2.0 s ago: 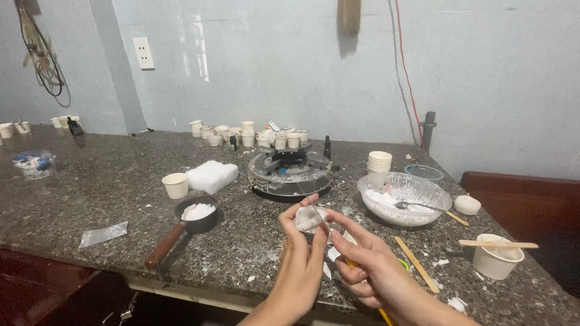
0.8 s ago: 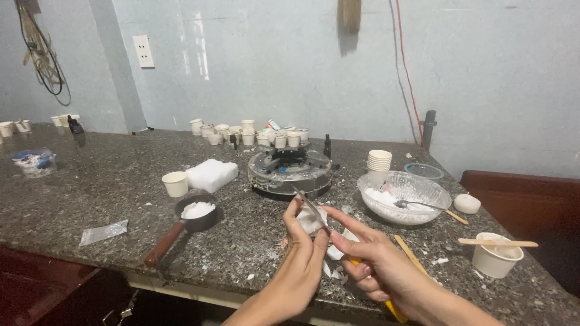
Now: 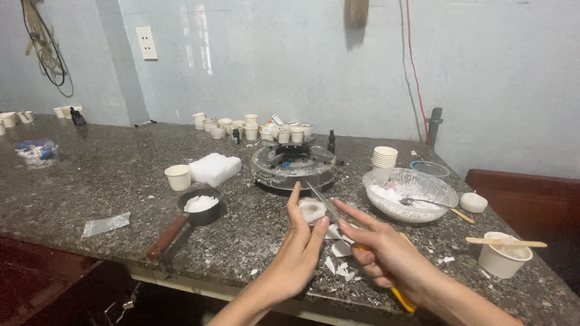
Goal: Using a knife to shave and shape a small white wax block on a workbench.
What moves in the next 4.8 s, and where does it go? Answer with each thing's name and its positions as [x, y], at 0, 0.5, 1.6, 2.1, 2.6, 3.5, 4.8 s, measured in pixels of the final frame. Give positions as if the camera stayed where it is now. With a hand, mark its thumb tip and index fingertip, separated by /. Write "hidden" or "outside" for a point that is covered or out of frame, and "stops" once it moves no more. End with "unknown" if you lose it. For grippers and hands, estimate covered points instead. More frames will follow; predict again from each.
small white wax block: [312, 210] [313, 210] [311, 207] [310, 208] [311, 211] [304, 206] [285, 199]
yellow-handled knife: [357, 245] [354, 249] [355, 251] [356, 250] [357, 247] [369, 244] [365, 254]
left hand: [323, 217]/[296, 182] [324, 221]/[310, 184] [321, 218]/[298, 181] [321, 217]/[299, 183] [323, 217]/[299, 185] [322, 216]/[312, 183] [306, 202]/[305, 192]
right hand: [342, 225]/[334, 202] [337, 234]/[330, 202] [338, 237]/[329, 199] [337, 233]/[329, 198] [344, 235]/[330, 201] [354, 222]/[346, 192] [346, 233]/[335, 206]

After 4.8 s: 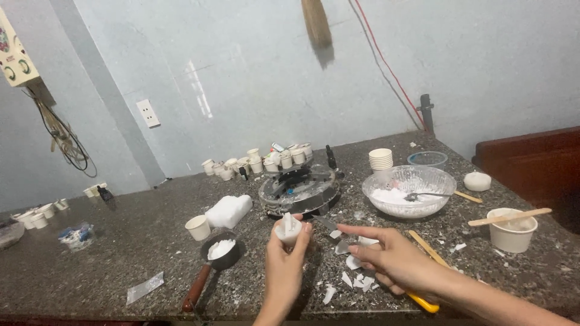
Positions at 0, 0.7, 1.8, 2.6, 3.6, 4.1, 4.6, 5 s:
small white wax block: [288, 230] [300, 226] [309, 222] [310, 230] [315, 232] [313, 232] stops
yellow-handled knife: [373, 264] [371, 266] [363, 257] [358, 262] [361, 259] [358, 266] [358, 267] [361, 262]
left hand: [307, 229]/[306, 218] [288, 227]/[302, 210] [322, 240]/[303, 211] [323, 244]/[303, 214] stops
right hand: [349, 249]/[336, 224] [347, 252]/[336, 244] [345, 235]/[324, 227] [339, 244]/[319, 221] [344, 242]/[328, 221] [338, 248]/[323, 219] [338, 250]/[323, 217] [343, 247]/[323, 218]

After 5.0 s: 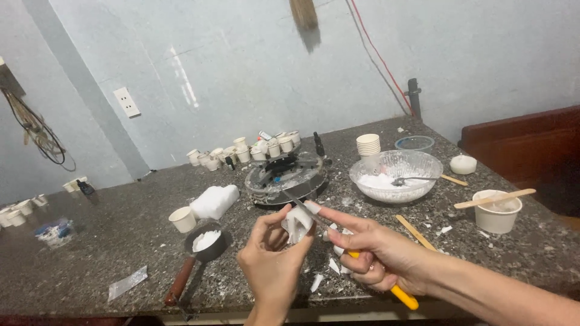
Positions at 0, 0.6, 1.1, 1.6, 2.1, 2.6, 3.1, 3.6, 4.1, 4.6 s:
yellow-handled knife: [349, 250] [350, 248] [353, 245] [346, 256] [346, 253] [344, 260] [341, 263] [346, 258] [347, 257] [346, 265]
left hand: [314, 232]/[290, 209] [316, 238]/[296, 213] [311, 236]/[297, 212] [314, 236]/[295, 223] [320, 237]/[302, 220] [317, 233]/[299, 223] [315, 231]/[297, 226] [317, 236]/[299, 229] [308, 241]/[299, 217] [296, 244]/[296, 206]
right hand: [330, 235]/[310, 206] [331, 232]/[312, 209] [336, 229]/[336, 232] [329, 240]/[314, 221] [330, 237]/[312, 216] [328, 243]/[310, 215] [325, 246]/[310, 213] [328, 242]/[310, 213] [329, 243]/[312, 214] [326, 251]/[308, 218]

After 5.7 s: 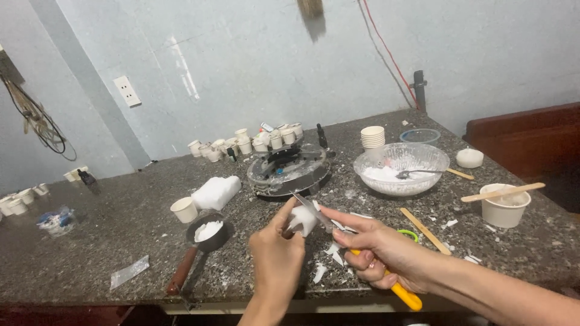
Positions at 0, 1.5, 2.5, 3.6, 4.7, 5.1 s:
small white wax block: [304, 217] [303, 218] [293, 213] [299, 212] stops
left hand: [302, 238]/[292, 201] [312, 234]/[300, 200] [311, 221]/[294, 192] [315, 224]/[296, 198] [320, 226]/[299, 192] [321, 226]/[298, 197]
right hand: [334, 234]/[316, 208] [333, 239]/[315, 206] [343, 224]/[333, 221] [333, 238]/[316, 214] [328, 240]/[315, 199] [330, 234]/[314, 200]

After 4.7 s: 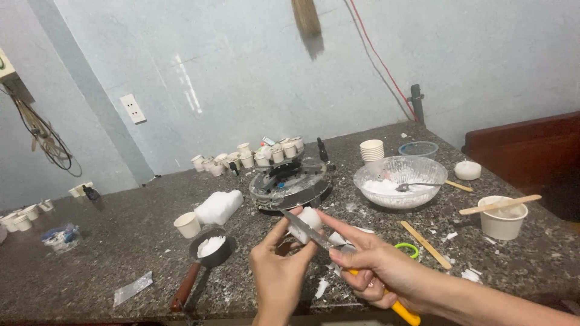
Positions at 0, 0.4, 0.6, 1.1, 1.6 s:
small white wax block: [304, 225] [305, 227] [305, 227] [312, 228] [329, 235]
yellow-handled knife: [349, 267] [351, 263] [354, 258] [358, 253] [369, 246]
left hand: [322, 240]/[300, 207] [323, 240]/[299, 211] [322, 241]/[302, 210] [326, 243]/[306, 215] [335, 254]/[316, 221]
right hand: [329, 254]/[316, 213] [332, 249]/[315, 214] [336, 244]/[316, 215] [337, 238]/[322, 243] [342, 232]/[357, 249]

